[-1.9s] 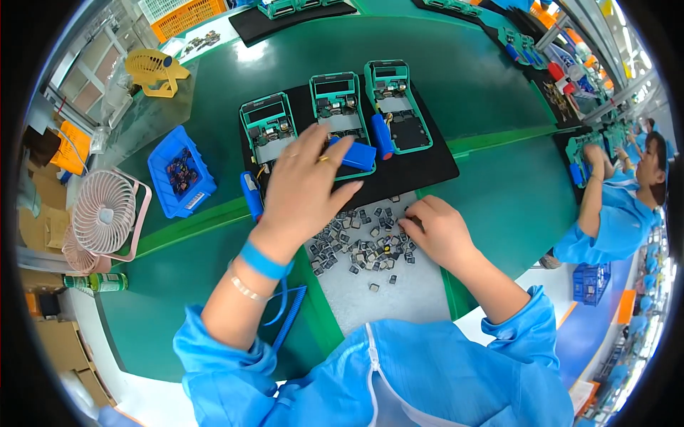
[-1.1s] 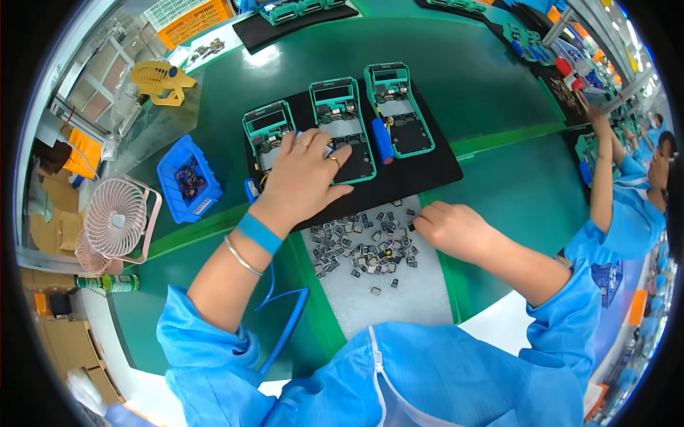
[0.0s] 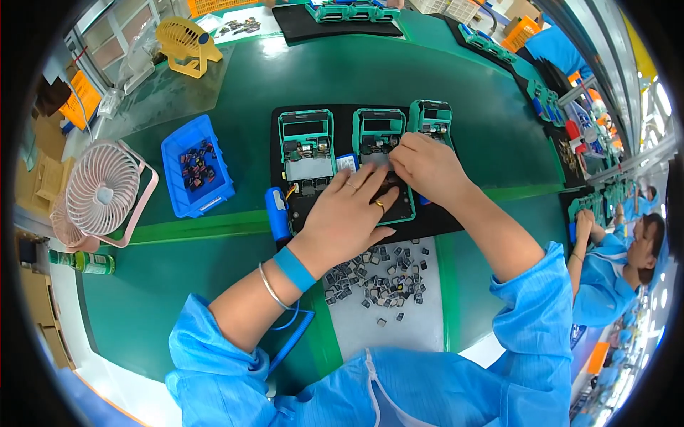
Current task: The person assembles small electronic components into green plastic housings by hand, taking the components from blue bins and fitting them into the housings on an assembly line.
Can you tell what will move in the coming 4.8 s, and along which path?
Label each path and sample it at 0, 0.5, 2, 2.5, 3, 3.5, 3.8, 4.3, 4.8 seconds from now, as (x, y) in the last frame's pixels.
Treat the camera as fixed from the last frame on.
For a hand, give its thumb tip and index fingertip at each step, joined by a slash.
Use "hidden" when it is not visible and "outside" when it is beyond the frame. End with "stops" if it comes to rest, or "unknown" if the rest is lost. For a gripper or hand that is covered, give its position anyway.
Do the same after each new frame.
blue battery pack: (278, 212) (278, 212) (278, 212) (278, 212) (278, 212) (278, 212) (278, 212) (278, 212) (350, 226)
left hand: (386, 228)/(391, 189) (389, 226)/(395, 191) (439, 215)/(447, 181) (438, 220)/(448, 187) (437, 220)/(446, 184) (440, 223)/(447, 188) (441, 223)/(446, 189) (441, 223)/(448, 188) (318, 211)/(307, 190)
right hand: (400, 164)/(403, 163) (401, 166)/(399, 160) (423, 265)/(425, 261) (426, 271)/(428, 267) (464, 185)/(466, 180) (453, 175)/(456, 173) (453, 177)/(456, 175) (454, 165)/(453, 158) (476, 206)/(478, 204)

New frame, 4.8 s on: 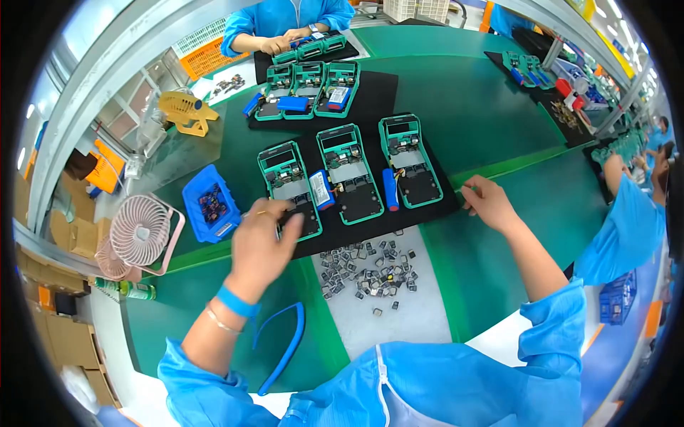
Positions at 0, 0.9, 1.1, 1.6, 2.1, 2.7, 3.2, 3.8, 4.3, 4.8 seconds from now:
black foam mat: (358, 190) (479, 204) (521, 209) (542, 204) (554, 205) (553, 196) stops
green plastic housing: (290, 189) (445, 196) (500, 205) (526, 209) (547, 202) (552, 206) stops
green plastic housing: (349, 173) (485, 192) (530, 201) (552, 199) (566, 198) stops
green plastic housing: (409, 160) (522, 181) (557, 196) (573, 192) (583, 194) stops
blue battery pack: (319, 229) (425, 223) (484, 234) hidden hidden (552, 234) stops
blue battery pack: (322, 189) (469, 203) (516, 211) (540, 212) (557, 209) (566, 207) stops
blue battery pack: (390, 189) (505, 206) (543, 218) (566, 212) (580, 212) (585, 208) stops
black foam mat: (324, 101) (324, 101) (324, 101) (324, 101) (324, 101) (324, 101) (329, 114) (364, 177) stops
green plastic housing: (275, 93) (275, 93) (275, 93) (275, 93) (275, 93) (275, 93) (277, 102) (295, 187) stops
green plastic housing: (305, 90) (305, 90) (305, 90) (305, 90) (305, 90) (305, 90) (308, 100) (339, 171) stops
green plastic housing: (338, 89) (338, 89) (338, 89) (338, 89) (338, 89) (338, 89) (343, 98) (380, 155) (400, 144) (400, 144)
blue battery pack: (252, 104) (252, 104) (252, 104) (252, 104) (252, 104) (252, 104) (252, 114) (267, 214) (268, 208) (268, 208)
blue battery pack: (293, 104) (293, 104) (293, 104) (293, 104) (293, 104) (293, 104) (298, 115) (345, 201) stops
blue battery pack: (339, 98) (339, 98) (339, 98) (339, 98) (339, 98) (339, 98) (346, 108) (394, 169) (418, 162) (418, 162)
left hand: (300, 223)/(289, 208) (425, 228)/(418, 234) (490, 247)/(476, 233) (484, 272)/(479, 252) (389, 226)/(385, 209) (262, 143)/(248, 141) (263, 124)/(254, 133) (297, 246)/(285, 233) (318, 233)/(293, 202) (350, 224)/(343, 186)
right hand: (460, 189)/(464, 187) (546, 206)/(541, 199) (573, 228)/(576, 219) (482, 220)/(479, 206) (510, 208)/(507, 199) (421, 154)/(418, 134) (400, 139)/(401, 127) (460, 194)/(456, 179) (419, 281)/(416, 276) (430, 286)/(425, 281)

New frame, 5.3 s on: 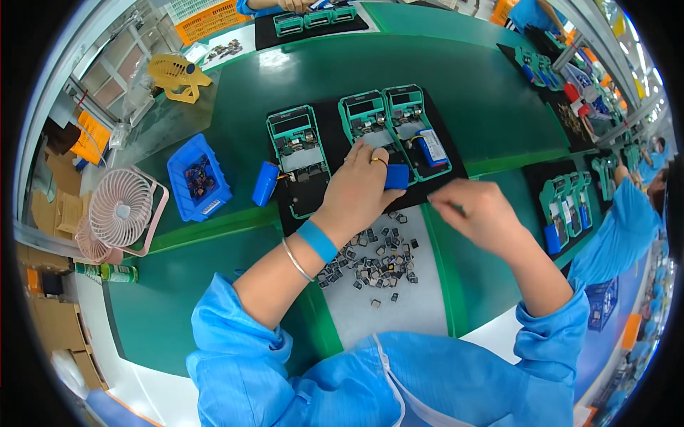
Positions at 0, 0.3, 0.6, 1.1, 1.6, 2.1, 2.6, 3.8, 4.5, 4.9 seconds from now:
blue battery pack: (391, 176) (340, 149) hidden hidden hidden (339, 150) stops
left hand: (395, 187)/(381, 161) (352, 185)/(345, 152) (347, 213)/(352, 190) (349, 216)/(357, 191) (342, 207)/(349, 187) (354, 202)/(355, 176) (391, 192)/(389, 151) (390, 197)/(388, 157) (383, 191)/(376, 153) (382, 185)/(373, 146)
right hand: (439, 211)/(435, 205) (377, 147)/(376, 141) (333, 153)/(337, 151) (332, 157)/(331, 153) (323, 148)/(325, 142) (421, 282)/(425, 276) (429, 295)/(429, 289) (398, 143)/(399, 140) (407, 196)/(414, 190) (404, 298)/(406, 293)

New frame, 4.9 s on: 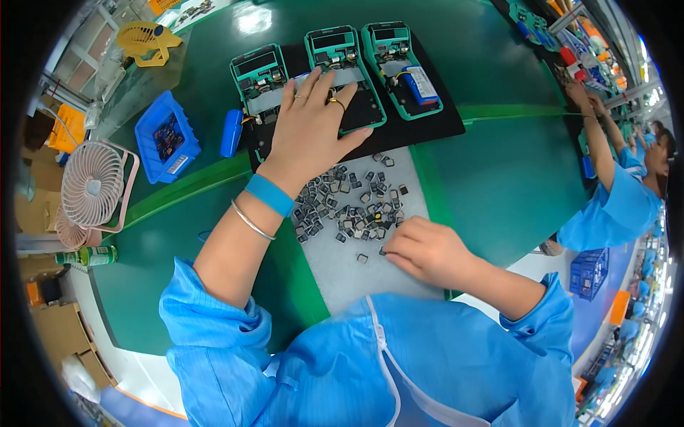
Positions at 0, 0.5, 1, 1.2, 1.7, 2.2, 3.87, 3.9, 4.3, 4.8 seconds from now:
black foam mat: (347, 107) (347, 107) (347, 107) (347, 107) (347, 107) (347, 107) (344, 103) (346, 103) (438, 140) (512, 187)
green plastic housing: (265, 98) (265, 98) (265, 98) (265, 98) (265, 98) (265, 98) (270, 98) (271, 98) (395, 122) (496, 180)
green plastic housing: (344, 78) (344, 78) (344, 78) (344, 78) (344, 78) (344, 78) (347, 81) (350, 82) (464, 128) (537, 183)
green plastic housing: (401, 69) (401, 69) (401, 69) (401, 69) (401, 69) (401, 69) (406, 71) (407, 72) (505, 125) (561, 180)
blue battery pack: (231, 132) (231, 132) (231, 132) (231, 132) (231, 132) (231, 132) (239, 129) (239, 129) (375, 145) (493, 208)
blue battery pack: (312, 91) (312, 91) (312, 91) (312, 91) (312, 91) (312, 91) (313, 95) (313, 95) (441, 134) (523, 188)
blue battery pack: (420, 85) (422, 89) (416, 96) hidden hidden hidden (389, 101) (390, 101) (494, 153) (554, 203)
left hand: (364, 130)/(353, 88) (431, 123)/(431, 80) (427, 105)/(409, 82) (420, 124)/(408, 86) (420, 129)/(413, 94) (423, 131)/(413, 94) (234, 126)/(231, 128) (232, 123)/(232, 126) (376, 136)/(370, 151) (505, 213)/(489, 197)
right hand: (393, 255)/(395, 249) (400, 270)/(406, 266) (393, 283)/(398, 273) (427, 234)/(427, 224) (430, 85)/(429, 81) (430, 85)/(432, 82) (449, 119)/(447, 110) (452, 119)/(450, 109) (528, 172)/(523, 161) (569, 221)/(567, 214)

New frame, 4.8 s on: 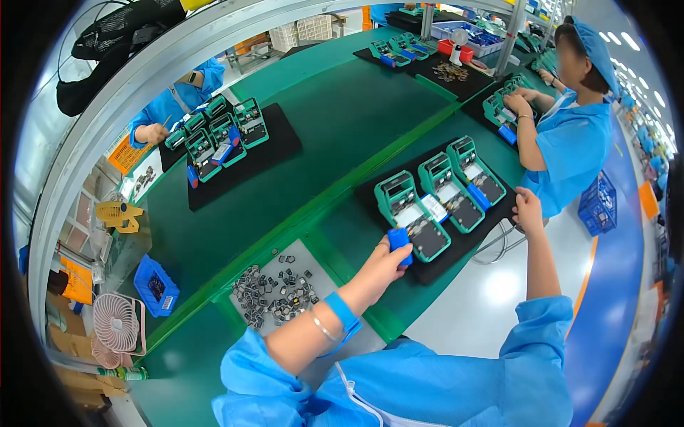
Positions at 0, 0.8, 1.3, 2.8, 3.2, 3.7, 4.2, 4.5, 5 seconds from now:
black foam mat: (438, 208) (437, 187) (437, 187) (437, 187) (437, 187) (437, 187) (437, 187) hidden hidden
green plastic housing: (411, 216) (423, 191) (423, 191) (423, 191) (423, 191) (423, 191) (423, 191) hidden hidden
green plastic housing: (451, 192) (455, 176) (455, 176) (455, 176) (455, 176) (455, 176) (455, 176) hidden hidden
blue battery pack: (400, 246) hidden hidden (398, 229) (398, 229) (398, 229) hidden hidden hidden
blue battery pack: (434, 208) (437, 198) (439, 191) (439, 191) (439, 191) (439, 191) hidden hidden hidden
blue battery pack: (479, 196) (482, 180) (482, 180) (482, 180) (482, 180) (482, 180) (482, 180) hidden hidden
black foam mat: (243, 155) (247, 155) (252, 190) (274, 234) stops
green plastic housing: (203, 155) (200, 153) (197, 192) (211, 238) (211, 238) (215, 238) (209, 249) stops
green plastic housing: (227, 140) (227, 138) (226, 173) (247, 214) stops
green plastic housing: (251, 123) (250, 122) (249, 153) (273, 183) stops
blue battery pack: (192, 176) (195, 176) (196, 217) (201, 276) stops
blue battery pack: (222, 154) (221, 154) (220, 192) (237, 230) (236, 239) (235, 250) stops
blue battery pack: (234, 136) (235, 135) (234, 168) (256, 209) stops
left hand: (412, 244)/(405, 235) (200, 199)/(192, 200) (204, 233)/(208, 244) (247, 227)/(232, 212) (257, 229)/(246, 207) (265, 251)/(230, 219) (251, 277)/(225, 256) stops
right hand: (517, 195)/(513, 190) (298, 154)/(305, 136) (309, 187)/(316, 170) (333, 276)/(336, 273) (345, 288)/(339, 284) (318, 267)/(318, 265) (227, 237)/(226, 234) (232, 235)/(231, 234) (234, 233)/(229, 231)

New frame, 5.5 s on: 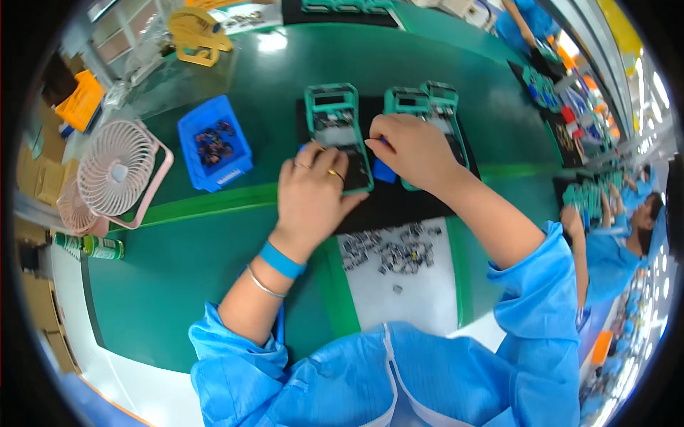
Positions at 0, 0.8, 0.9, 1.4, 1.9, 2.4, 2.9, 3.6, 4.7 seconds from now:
green plastic housing: (408, 128) (408, 128) (408, 128) (408, 128) (408, 128) (400, 137) stops
blue battery pack: (428, 137) (428, 137) (428, 137) (428, 137) (452, 138) hidden hidden hidden (444, 140)
left hand: (355, 197)/(343, 159) (418, 194)/(420, 147) (416, 188)/(412, 142) (417, 187)/(402, 141) (435, 191)/(428, 142) (406, 193)/(400, 155) (410, 195)/(400, 158) (410, 195)/(399, 159) (403, 189)/(396, 154)
right hand: (375, 146)/(382, 140) (431, 281)/(430, 273) (438, 278)/(439, 270) (441, 281)/(441, 275) (437, 283)/(442, 279) (417, 154)/(420, 152) (410, 141)/(413, 142) (412, 135)/(408, 129) (429, 254)/(430, 246)

